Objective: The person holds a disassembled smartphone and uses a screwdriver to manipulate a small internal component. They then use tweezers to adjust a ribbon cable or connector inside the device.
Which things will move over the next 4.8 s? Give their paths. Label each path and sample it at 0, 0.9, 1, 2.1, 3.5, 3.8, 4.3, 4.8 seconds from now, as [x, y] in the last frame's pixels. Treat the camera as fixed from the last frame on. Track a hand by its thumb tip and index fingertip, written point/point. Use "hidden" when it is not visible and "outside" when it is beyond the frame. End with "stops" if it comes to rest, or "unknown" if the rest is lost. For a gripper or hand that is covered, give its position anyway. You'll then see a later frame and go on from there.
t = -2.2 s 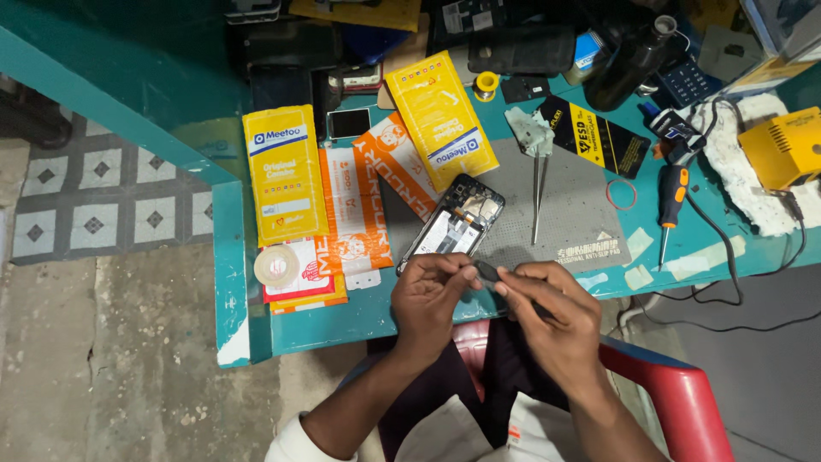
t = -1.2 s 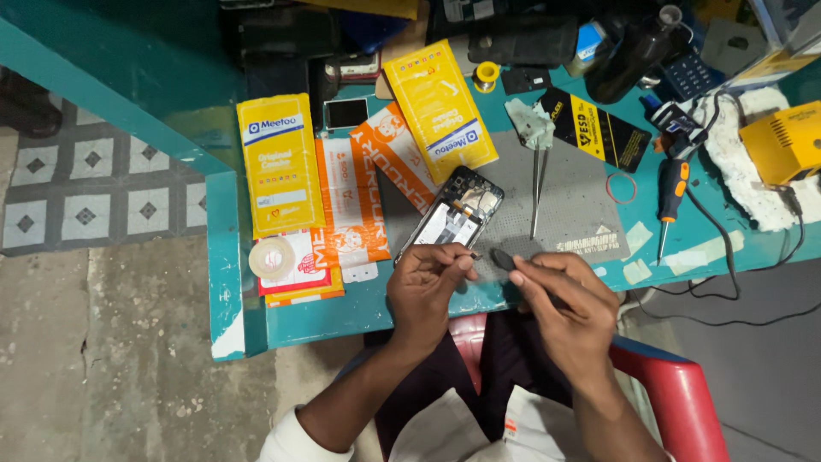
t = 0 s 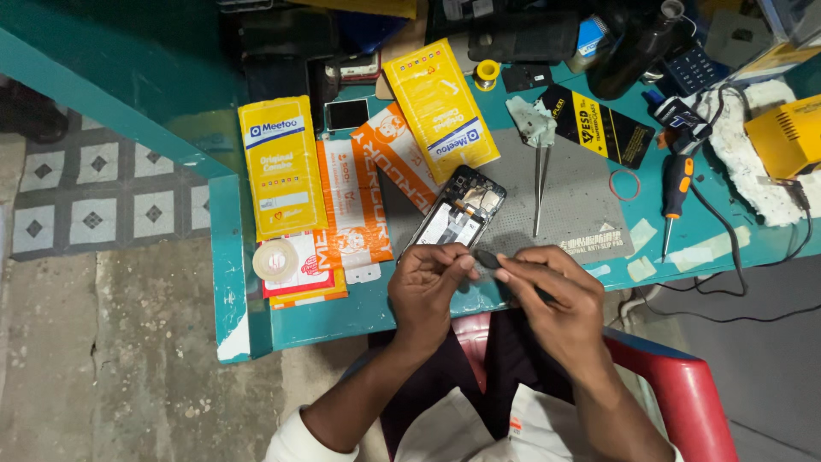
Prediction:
tiny black phone component: [473, 255] [470, 254] [475, 256] [470, 254] [482, 268] [486, 269] [494, 281] [494, 287]
left hand: [463, 263]/[449, 258] [463, 263]/[448, 259] [462, 263]/[447, 261] [458, 263]/[441, 263] [468, 277]/[459, 267] [471, 278]/[464, 267] [486, 290]/[482, 262] [489, 296]/[487, 275]
right hand: [503, 275]/[504, 255] [501, 273]/[501, 251] [508, 279]/[508, 257] [515, 281]/[518, 263] [492, 270]/[493, 262] [496, 271]/[496, 265] [508, 283]/[505, 278] [509, 289]/[505, 285]

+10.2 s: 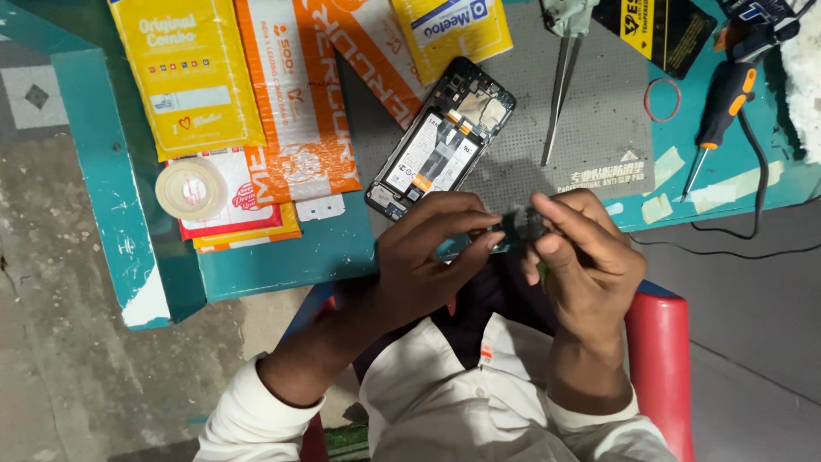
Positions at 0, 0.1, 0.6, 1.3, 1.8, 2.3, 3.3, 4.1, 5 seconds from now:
black and green toothbrush: [539, 250] [535, 250] [525, 248] [519, 243] [539, 242] [560, 242] [557, 224] [570, 214] [564, 206]
tiny black phone component: [499, 227] [501, 227] [506, 226] [496, 220] [495, 217] [488, 217] [473, 197] [478, 187] [470, 189]
left hand: [496, 239]/[494, 215] [497, 239]/[495, 215] [500, 241]/[494, 217] [493, 231]/[485, 212] [492, 227]/[488, 215] [484, 227]/[492, 223] [466, 201]/[474, 195] stops
right hand: [542, 238]/[545, 199] [538, 237]/[542, 203] [525, 231]/[531, 198] [515, 225]/[522, 199] [526, 227]/[528, 201] [527, 232]/[518, 209] [521, 211]/[503, 197] [524, 207]/[507, 188] [518, 206]/[503, 188]

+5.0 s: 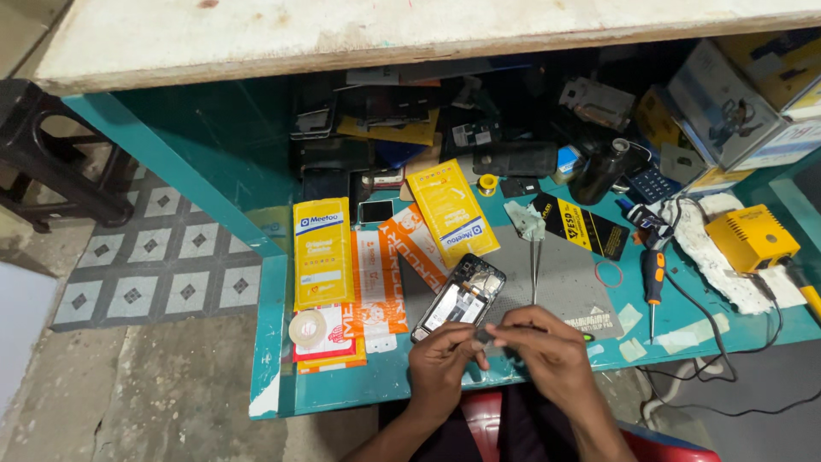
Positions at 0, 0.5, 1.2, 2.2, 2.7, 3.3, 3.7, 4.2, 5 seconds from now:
black and green toothbrush: [535, 336] [535, 341] [537, 335] [536, 345] [528, 341] [536, 348] [547, 350] [538, 354] [547, 370]
tiny black phone component: [477, 335] [478, 342] [483, 342] [480, 346] [473, 344] [474, 343] [472, 344] [472, 347] [483, 355]
left hand: [479, 343]/[483, 338] [476, 345]/[483, 340] [480, 350]/[483, 347] [476, 352]/[479, 346] [475, 351]/[476, 346] [469, 351]/[472, 344] [467, 349]/[468, 341] [465, 351]/[468, 341] [475, 364]/[481, 351]
right hand: [509, 341]/[493, 324] [511, 346]/[496, 331] [514, 344]/[496, 328] [514, 352]/[497, 334] [510, 349]/[492, 330] [511, 341]/[499, 325] [519, 345]/[510, 330] [516, 348]/[505, 332] [489, 357]/[493, 342]

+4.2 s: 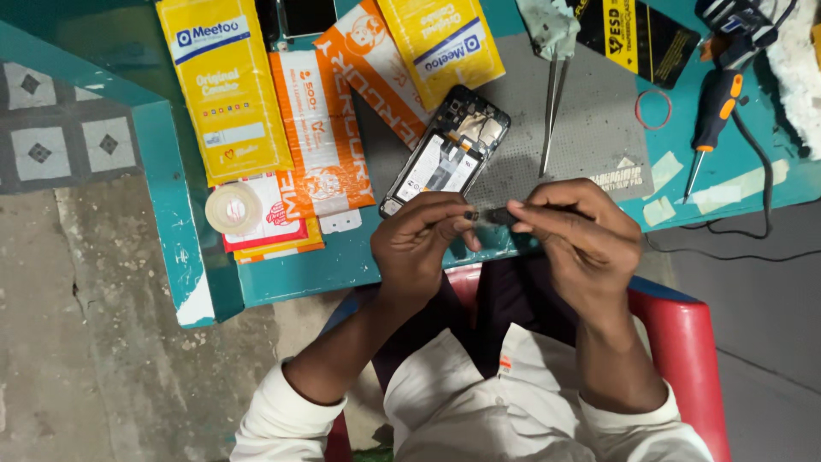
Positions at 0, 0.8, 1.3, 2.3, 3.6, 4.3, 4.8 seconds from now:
black and green toothbrush: [564, 228] [576, 252] [593, 243] [545, 229] [532, 212] [525, 211] [543, 218]
tiny black phone component: [472, 216] [487, 229] [500, 233] [481, 217] [461, 205] [459, 202] [466, 199]
left hand: [463, 220]/[467, 208] [476, 237]/[484, 222] [485, 238]/[493, 226] [470, 227]/[482, 210] [455, 213]/[466, 200] [455, 210]/[468, 203] [452, 207]/[463, 194]
right hand: [533, 216]/[521, 201] [495, 233]/[503, 214] [547, 256]/[509, 219] [497, 221]/[496, 198] [477, 209]/[475, 185] [474, 208]/[473, 185] [492, 209]/[493, 188]

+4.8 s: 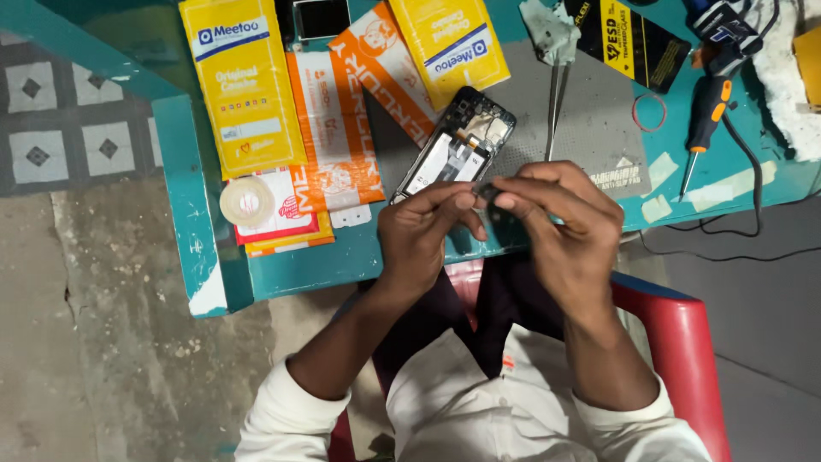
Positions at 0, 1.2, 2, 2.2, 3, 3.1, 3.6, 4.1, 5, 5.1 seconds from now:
black and green toothbrush: [552, 209] [550, 204] [553, 198] [537, 203] [543, 205] [547, 209] [542, 208] [553, 206] [550, 193] [554, 192]
right hand: [503, 202]/[505, 181] [499, 196]/[495, 178] [504, 184]/[505, 166] [491, 190]/[491, 172] [494, 192]/[490, 174] [502, 193]/[498, 175] [491, 185]/[488, 173] [504, 190]/[505, 171] [498, 183]/[495, 165] [503, 177]/[501, 159]

